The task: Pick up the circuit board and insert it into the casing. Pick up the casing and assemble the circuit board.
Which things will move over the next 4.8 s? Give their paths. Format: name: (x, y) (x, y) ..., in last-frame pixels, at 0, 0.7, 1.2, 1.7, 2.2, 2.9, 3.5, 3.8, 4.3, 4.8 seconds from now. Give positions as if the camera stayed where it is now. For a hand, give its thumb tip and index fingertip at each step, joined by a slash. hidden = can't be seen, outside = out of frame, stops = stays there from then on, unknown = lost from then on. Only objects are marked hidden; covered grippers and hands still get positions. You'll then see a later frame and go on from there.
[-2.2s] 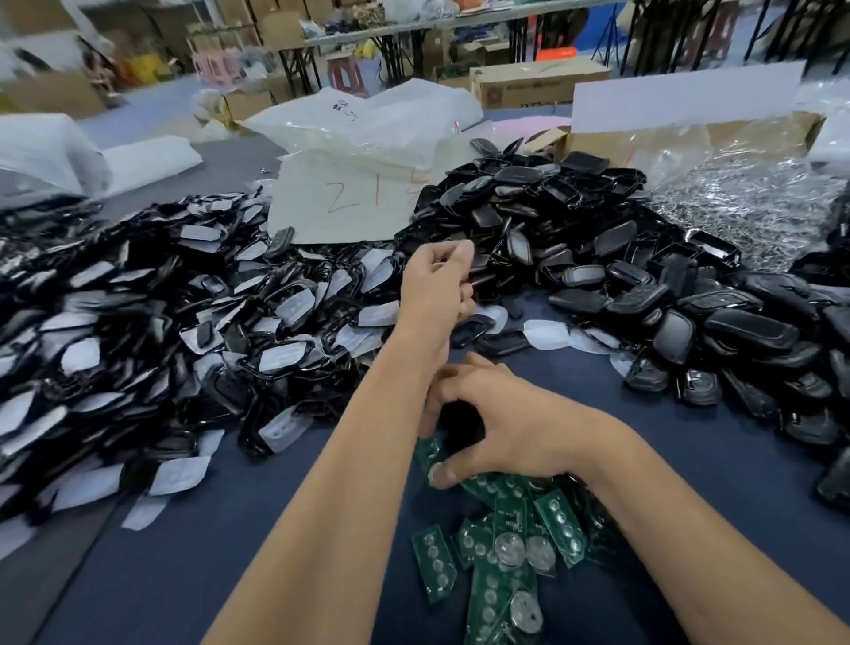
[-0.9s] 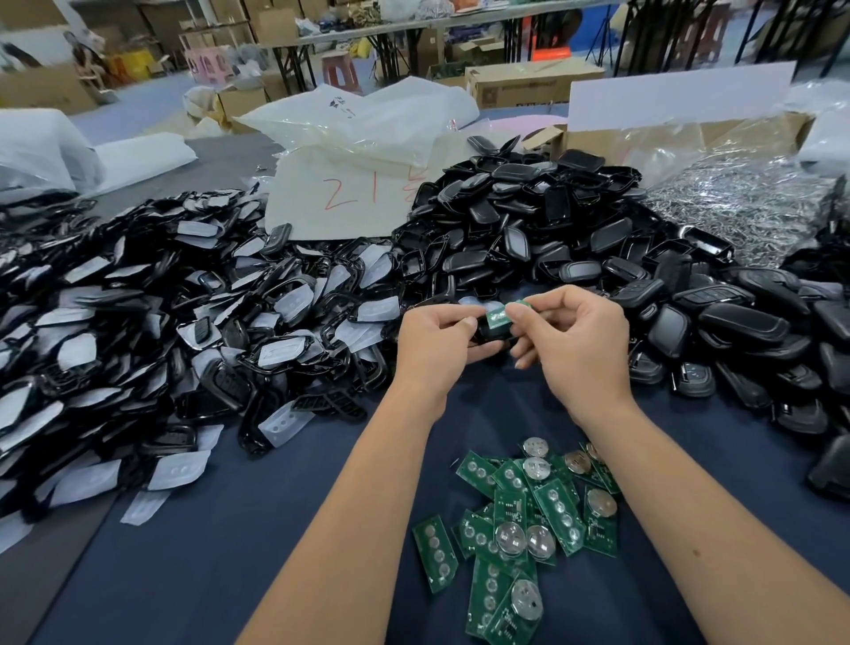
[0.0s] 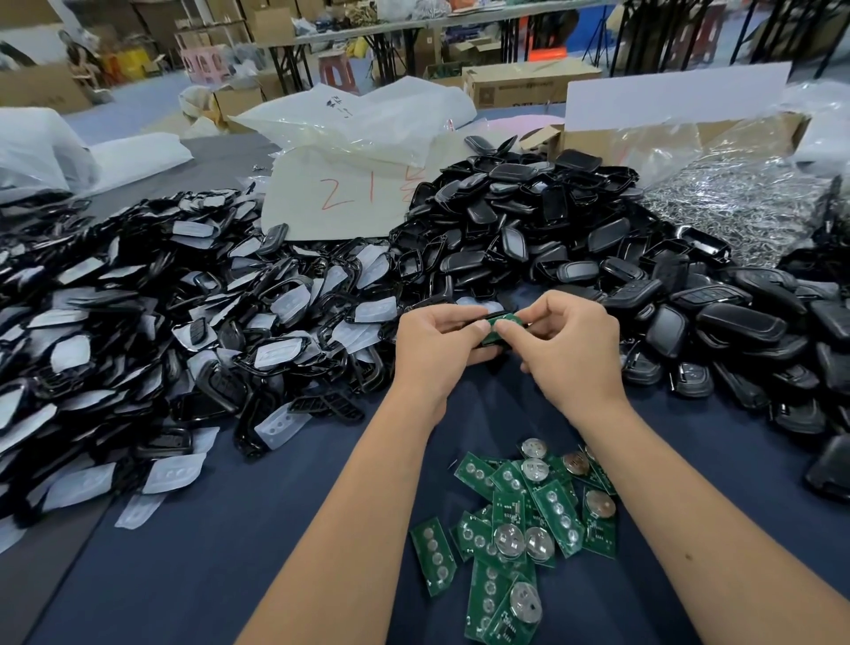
green circuit board: (498, 327) (482, 373) (477, 377) (475, 368) stops
black key fob back casing: (498, 334) (482, 379) (477, 381) (476, 370) stops
left hand: (485, 329)/(489, 318) (482, 349)/(474, 341) (478, 351)/(461, 342) (444, 318)/(438, 309) (279, 309)/(276, 314) (197, 330)/(184, 322) (206, 309)/(202, 313) (222, 325)/(218, 319) (243, 303)/(226, 286) (243, 306)/(234, 301)
right hand: (502, 320)/(519, 328) (486, 353)/(507, 360) (479, 361)/(491, 320) (531, 284)/(513, 352) (472, 273)/(510, 354) (183, 322)/(256, 360) (225, 305)/(291, 355) (259, 294)/(316, 349) (305, 289)/(349, 354) (313, 297)/(352, 362)

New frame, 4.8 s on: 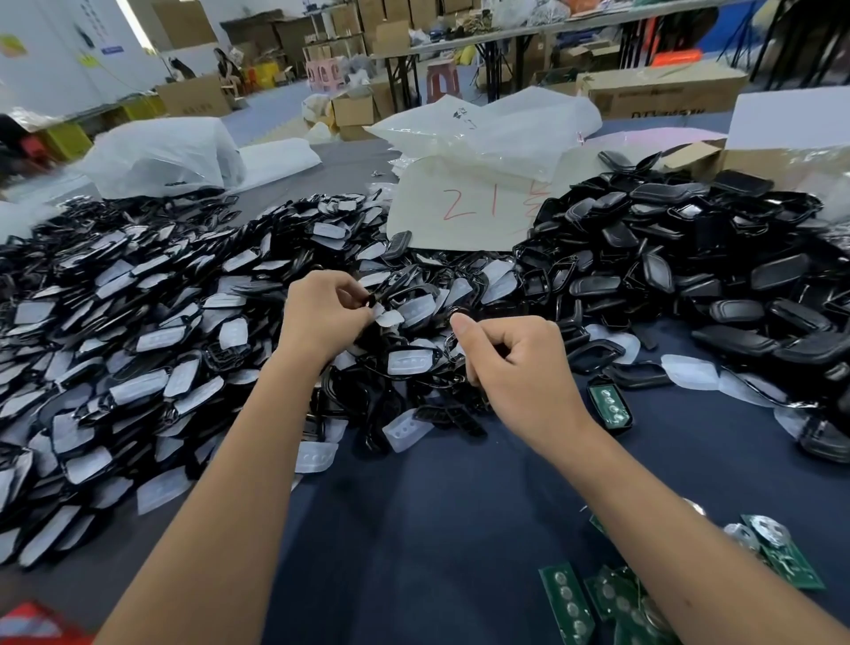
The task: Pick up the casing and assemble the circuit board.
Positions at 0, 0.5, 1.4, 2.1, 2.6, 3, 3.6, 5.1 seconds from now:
black key fob cover with button pad: hidden hidden hidden (440, 308) (571, 293) (655, 328) (673, 332) (656, 319)
left hand: (374, 309)/(367, 303) (364, 256)/(364, 263) (308, 240)/(320, 237) (431, 312)/(429, 318) (560, 307)/(556, 291) (649, 341)/(656, 340) (652, 346)/(649, 347) (634, 338)/(629, 344)
right hand: (460, 314)/(488, 382) (393, 280)/(417, 318) (392, 263)/(382, 271) (496, 263)/(488, 272) (611, 302)/(602, 302) (670, 332)/(657, 326) (677, 340)/(677, 324) (671, 338)/(668, 323)

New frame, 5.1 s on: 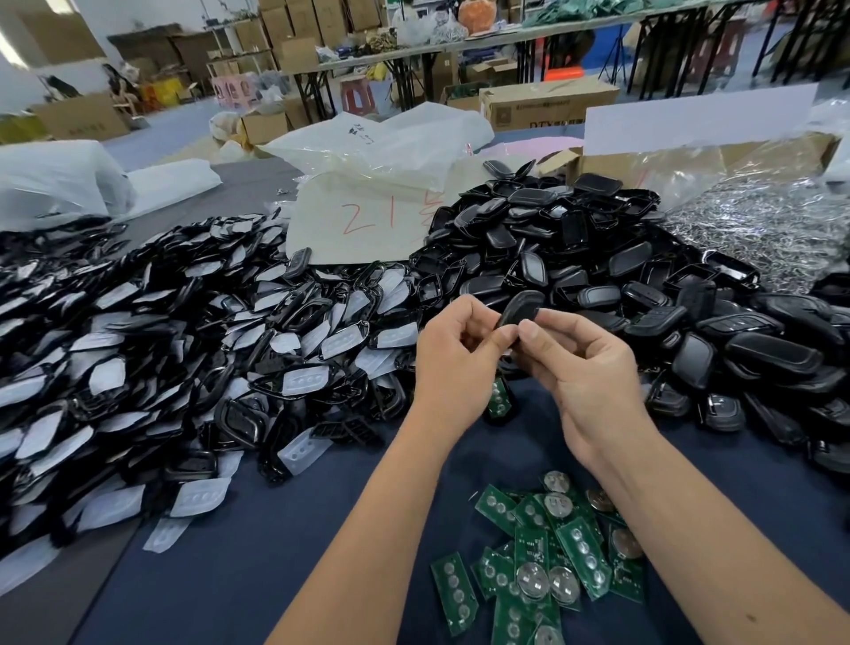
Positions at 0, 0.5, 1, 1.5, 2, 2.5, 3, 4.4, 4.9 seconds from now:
green circuit board: (498, 398) (498, 398) (509, 359) (487, 351) (489, 351) (502, 343) hidden hidden hidden
black key fob back casing: (499, 402) (499, 402) (506, 355) (487, 350) (489, 349) (502, 346) (525, 348) (518, 373) (515, 348)
black key fob cover with button pad: (519, 313) (548, 326) (545, 335) (527, 350) (527, 350) (529, 350) (536, 336) (521, 368) (513, 343)
left hand: (507, 331)/(499, 338) (503, 355)/(487, 356) (499, 341)/(489, 341) (489, 346)/(484, 335) (488, 342)/(477, 341) (503, 347)/(501, 336) (529, 359)/(540, 337) (503, 385)/(504, 367) (522, 368)/(509, 347)
right hand: (527, 329)/(531, 315) (560, 317)/(551, 308) (561, 323)/(539, 315) (540, 343)/(520, 332) (541, 342)/(521, 332) (537, 339)/(525, 332) (533, 338)/(532, 330) (522, 380)/(534, 368) (534, 337)/(527, 338)

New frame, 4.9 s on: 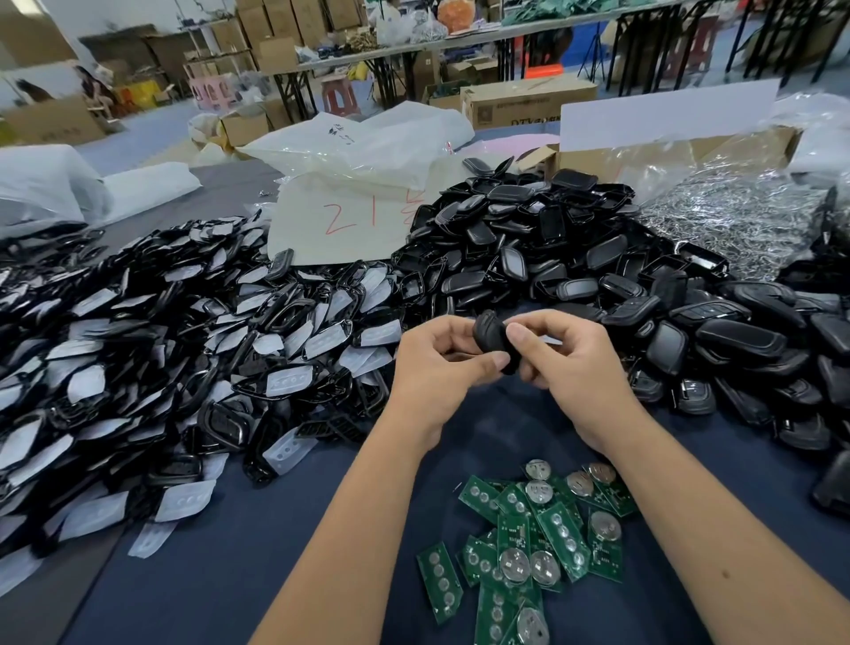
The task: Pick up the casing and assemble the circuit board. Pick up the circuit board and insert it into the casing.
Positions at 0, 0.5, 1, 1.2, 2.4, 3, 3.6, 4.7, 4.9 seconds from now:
black key fob back casing: (495, 342) (496, 347) (524, 303) (600, 257) hidden hidden hidden hidden hidden
black key fob cover with button pad: (493, 336) (495, 340) (523, 299) (600, 257) hidden hidden hidden hidden hidden
green circuit board: (479, 497) (479, 497) (479, 497) (479, 497) (485, 483) (513, 328) (491, 360) stops
black key fob back casing: hidden hidden hidden hidden hidden (450, 353) (480, 365) (486, 351) (483, 354)
left hand: (502, 360)/(488, 340) (504, 362)/(492, 347) (522, 320)/(510, 304) (539, 279)/(544, 280) (467, 292)/(447, 348) (465, 352)/(463, 348) (462, 362)/(481, 349) (485, 366)/(481, 351) (483, 372)/(479, 354)
right hand: (512, 330)/(506, 331) (514, 323)/(533, 367) (534, 312)/(523, 331) (597, 292)/(597, 291) (465, 463)/(475, 451) (520, 335)/(494, 310) (502, 343)/(494, 341) (491, 358)/(512, 356) (489, 359)/(510, 359)

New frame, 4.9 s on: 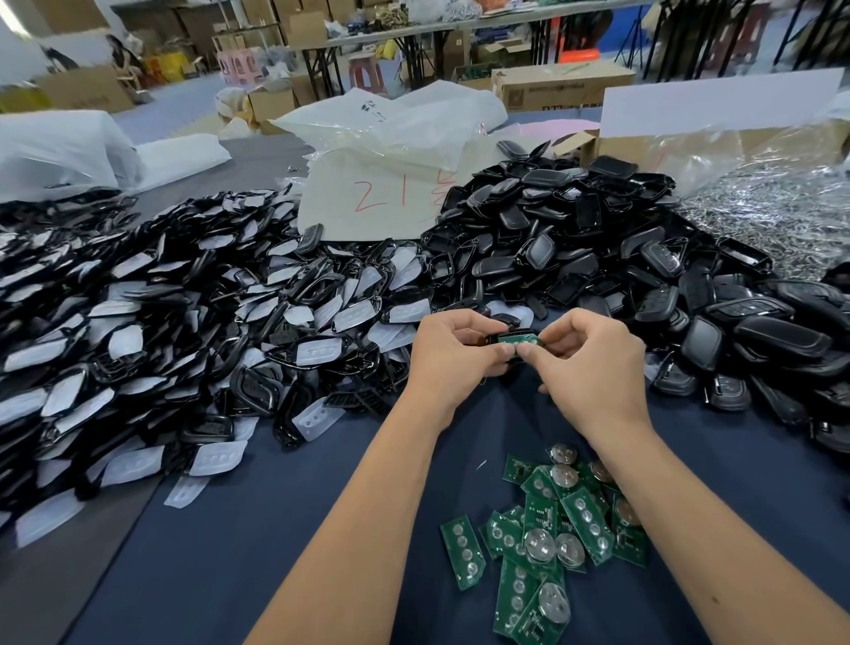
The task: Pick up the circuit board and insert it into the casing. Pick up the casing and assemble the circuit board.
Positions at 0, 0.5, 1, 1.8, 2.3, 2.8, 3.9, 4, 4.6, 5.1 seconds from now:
green circuit board: (518, 342) (511, 338) (508, 342) (503, 379) stops
black key fob back casing: (513, 336) (509, 333) (507, 338) (504, 383) stops
black key fob cover with button pad: hidden hidden hidden hidden (410, 258) (461, 304) (542, 319) (548, 316) (539, 305) (548, 301)
left hand: (511, 354)/(509, 336) (500, 339)/(496, 321) (497, 330)/(485, 321) (459, 301)/(458, 301) (419, 295)/(383, 269) (440, 280)/(446, 276) (525, 320)/(529, 323) (528, 318)/(534, 325) (517, 309)/(519, 324) (528, 324)/(519, 331)
right hand: (518, 342)/(541, 344) (520, 346)/(525, 338) (521, 332)/(516, 351) (473, 280)/(467, 279) (417, 262)/(400, 251) (476, 288)/(476, 304) (557, 314)/(553, 280) (561, 311)/(558, 275) (546, 312)/(547, 300) (546, 308)/(535, 303)

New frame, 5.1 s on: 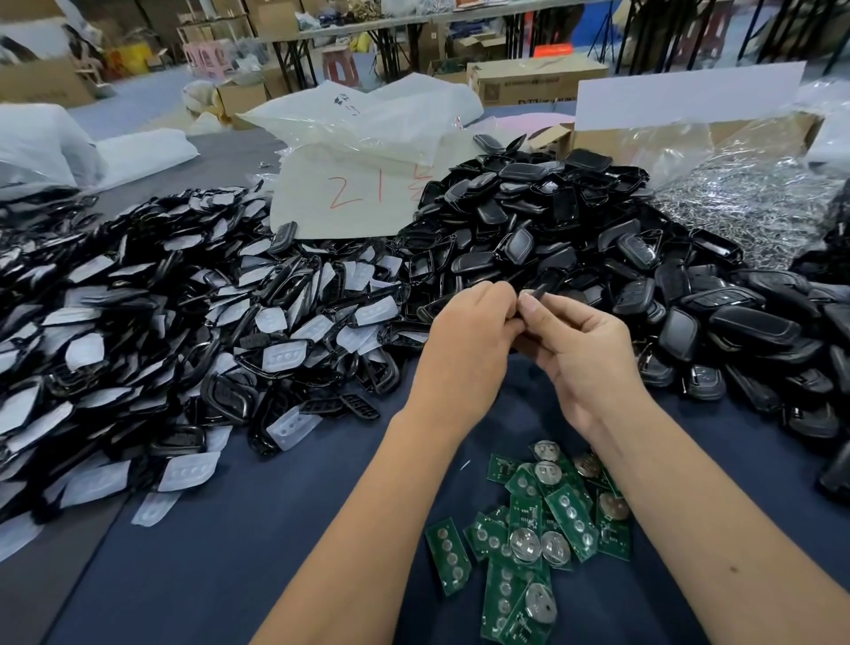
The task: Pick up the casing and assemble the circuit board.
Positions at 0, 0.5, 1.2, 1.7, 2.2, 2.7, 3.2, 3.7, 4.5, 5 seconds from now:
green circuit board: (486, 375) (486, 372) (475, 322) (501, 312) hidden hidden hidden hidden hidden hidden
black key fob back casing: (486, 377) (486, 374) (475, 321) (499, 314) (509, 329) (509, 338) (509, 345) (503, 323) (510, 321) (675, 251)
black key fob cover with button pad: (527, 297) (546, 301) (514, 326) (517, 326) (522, 317) (511, 331) (511, 338) (505, 315) (509, 313) (677, 248)
left hand: (508, 321)/(499, 328) (501, 371)/(484, 348) (472, 328)/(470, 299) (493, 327)/(495, 319) (521, 345)/(521, 320) (497, 355)/(507, 330) (506, 357)/(504, 325) (509, 349)/(496, 309) (522, 336)/(503, 325) (516, 312)/(512, 317)
right hand: (526, 304)/(515, 300) (562, 294)/(537, 285) (528, 316)/(508, 304) (526, 317)/(514, 308) (516, 310)/(520, 311) (513, 339)/(511, 312) (507, 355)/(511, 341) (515, 329)/(522, 299) (537, 300)/(536, 339) (652, 274)/(643, 276)

